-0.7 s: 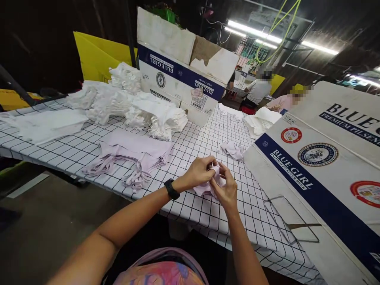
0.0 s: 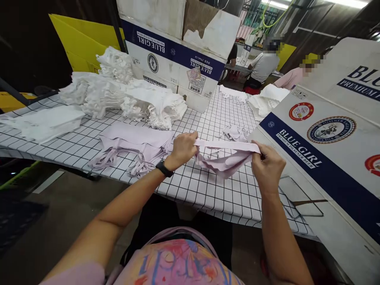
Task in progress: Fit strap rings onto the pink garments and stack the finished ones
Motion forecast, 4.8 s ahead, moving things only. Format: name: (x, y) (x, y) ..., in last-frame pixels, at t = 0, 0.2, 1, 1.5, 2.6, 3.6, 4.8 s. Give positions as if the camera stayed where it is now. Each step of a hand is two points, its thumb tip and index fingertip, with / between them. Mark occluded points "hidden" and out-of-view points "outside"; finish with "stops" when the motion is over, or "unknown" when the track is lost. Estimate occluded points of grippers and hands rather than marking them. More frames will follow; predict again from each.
pink camisole with thin straps: (226, 156) (229, 154) (214, 156) (213, 160) (209, 160) (210, 159) (212, 158)
heap of crumpled pink garments: (236, 134) (236, 134) (236, 134) (241, 126) (231, 108) (232, 113) (232, 113)
left hand: (191, 144)/(196, 141) (184, 140)/(189, 135) (184, 140)/(189, 138) (201, 153)/(204, 153) (197, 159)/(204, 156) (199, 155)/(204, 155) (208, 139)/(210, 136)
right hand: (256, 149)/(249, 141) (266, 152)/(259, 142) (247, 158)/(239, 153) (236, 122)/(248, 117) (234, 85)/(241, 79) (221, 134)/(221, 132) (227, 157)/(224, 158)

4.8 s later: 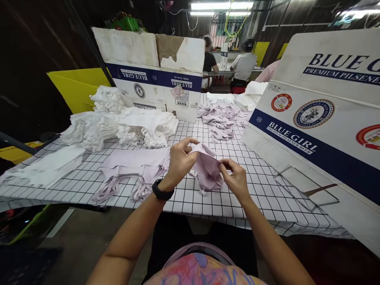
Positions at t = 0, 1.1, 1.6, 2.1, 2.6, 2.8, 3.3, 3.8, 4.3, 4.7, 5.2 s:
pink camisole with thin straps: (207, 167) (207, 182) (208, 168) (207, 165) (209, 167) (209, 169) (209, 172) (209, 168) (209, 178) (207, 181) (205, 172)
heap of crumpled pink garments: (221, 120) (222, 118) (224, 122) (228, 124) (225, 121) (218, 120) (212, 119) (216, 124) (212, 127) (217, 126) (217, 126)
left hand: (197, 150)/(199, 147) (202, 161)/(206, 159) (200, 160)/(205, 159) (200, 161)/(206, 158) (200, 162)/(207, 160) (200, 162)/(206, 161) (200, 162)/(206, 162) (200, 165)/(205, 165) (201, 162)/(206, 162) (202, 161)/(206, 160) (191, 149)/(195, 146)
right hand: (222, 163)/(220, 163) (218, 124)/(225, 116) (219, 114)/(223, 112) (236, 116)/(243, 112) (232, 112)/(236, 111) (223, 114)/(225, 115) (209, 118)/(213, 122) (213, 116)/(217, 114) (216, 128)/(216, 123) (215, 140)/(213, 135) (222, 166)/(217, 158)

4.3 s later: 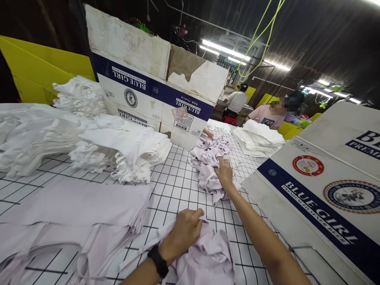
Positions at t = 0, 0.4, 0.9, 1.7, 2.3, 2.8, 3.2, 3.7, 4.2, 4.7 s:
pink camisole with thin straps: (205, 255) (203, 260) (211, 267) (214, 262) (207, 262) (217, 256) (219, 282) outside outside outside
left hand: (195, 219)/(202, 218) (198, 219)/(204, 217) (198, 229)/(204, 221) (163, 271)/(171, 265) (195, 261)/(192, 250) (198, 255)/(197, 258) outside (159, 255)/(149, 236) (142, 257)/(138, 241) unknown
right hand: (217, 166)/(217, 159) (222, 192)/(218, 181) (233, 245)/(225, 227) (254, 277)/(243, 262) (222, 239)/(216, 230) (232, 229)/(230, 229) (255, 241)/(248, 237) outside outside outside

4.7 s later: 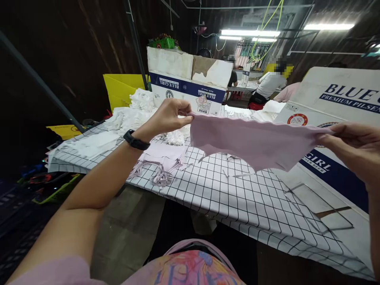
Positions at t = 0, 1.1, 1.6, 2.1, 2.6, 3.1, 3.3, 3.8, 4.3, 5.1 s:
pink camisole with thin straps: (252, 141) (253, 139) (234, 167) (223, 183) (228, 180) (218, 177) (218, 177) (218, 177) (221, 177) (222, 177)
left hand: (194, 118)/(191, 120) (204, 105)/(203, 101) unknown
right hand: (310, 136)/(316, 134) (328, 139)/(339, 135) unknown

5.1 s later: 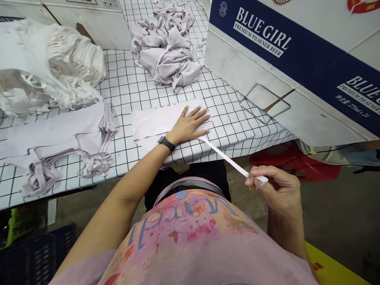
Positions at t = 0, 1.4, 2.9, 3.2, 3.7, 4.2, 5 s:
pink camisole with thin straps: (168, 123) (174, 119) (172, 119) (172, 119) (172, 119) (174, 120) (177, 123)
left hand: (210, 133)/(212, 116) (188, 123)/(190, 126) (190, 121)/(188, 128) (191, 121)/(188, 129) (190, 122)/(188, 130) (189, 122)/(188, 130) (150, 136)/(154, 131)
right hand: (251, 177)/(250, 173) (194, 126)/(195, 131) (192, 121)/(194, 126) (191, 122)/(194, 127) (188, 124)/(194, 128) (192, 126)/(195, 131) (161, 174)/(159, 169)

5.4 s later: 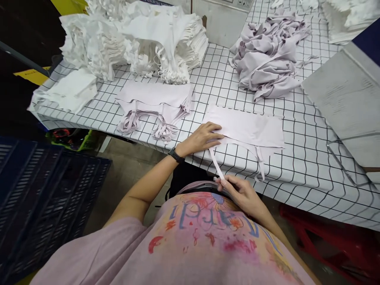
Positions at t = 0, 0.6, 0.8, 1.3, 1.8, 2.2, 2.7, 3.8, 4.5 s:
left hand: (220, 144)/(224, 138) (220, 143)/(223, 138) (221, 143)/(222, 139) (223, 139)/(227, 136) (239, 148)/(240, 150) (235, 149)/(235, 151) (233, 147)/(230, 151) (227, 131)/(226, 132) (230, 132)/(226, 137)
right hand: (221, 179)/(218, 189) (263, 210)/(246, 201) (252, 184)/(245, 171) (243, 155)/(240, 148) (241, 150)/(238, 153) (237, 150)/(236, 152) (234, 152)/(233, 149) (231, 133)/(231, 139) (230, 133)/(231, 138)

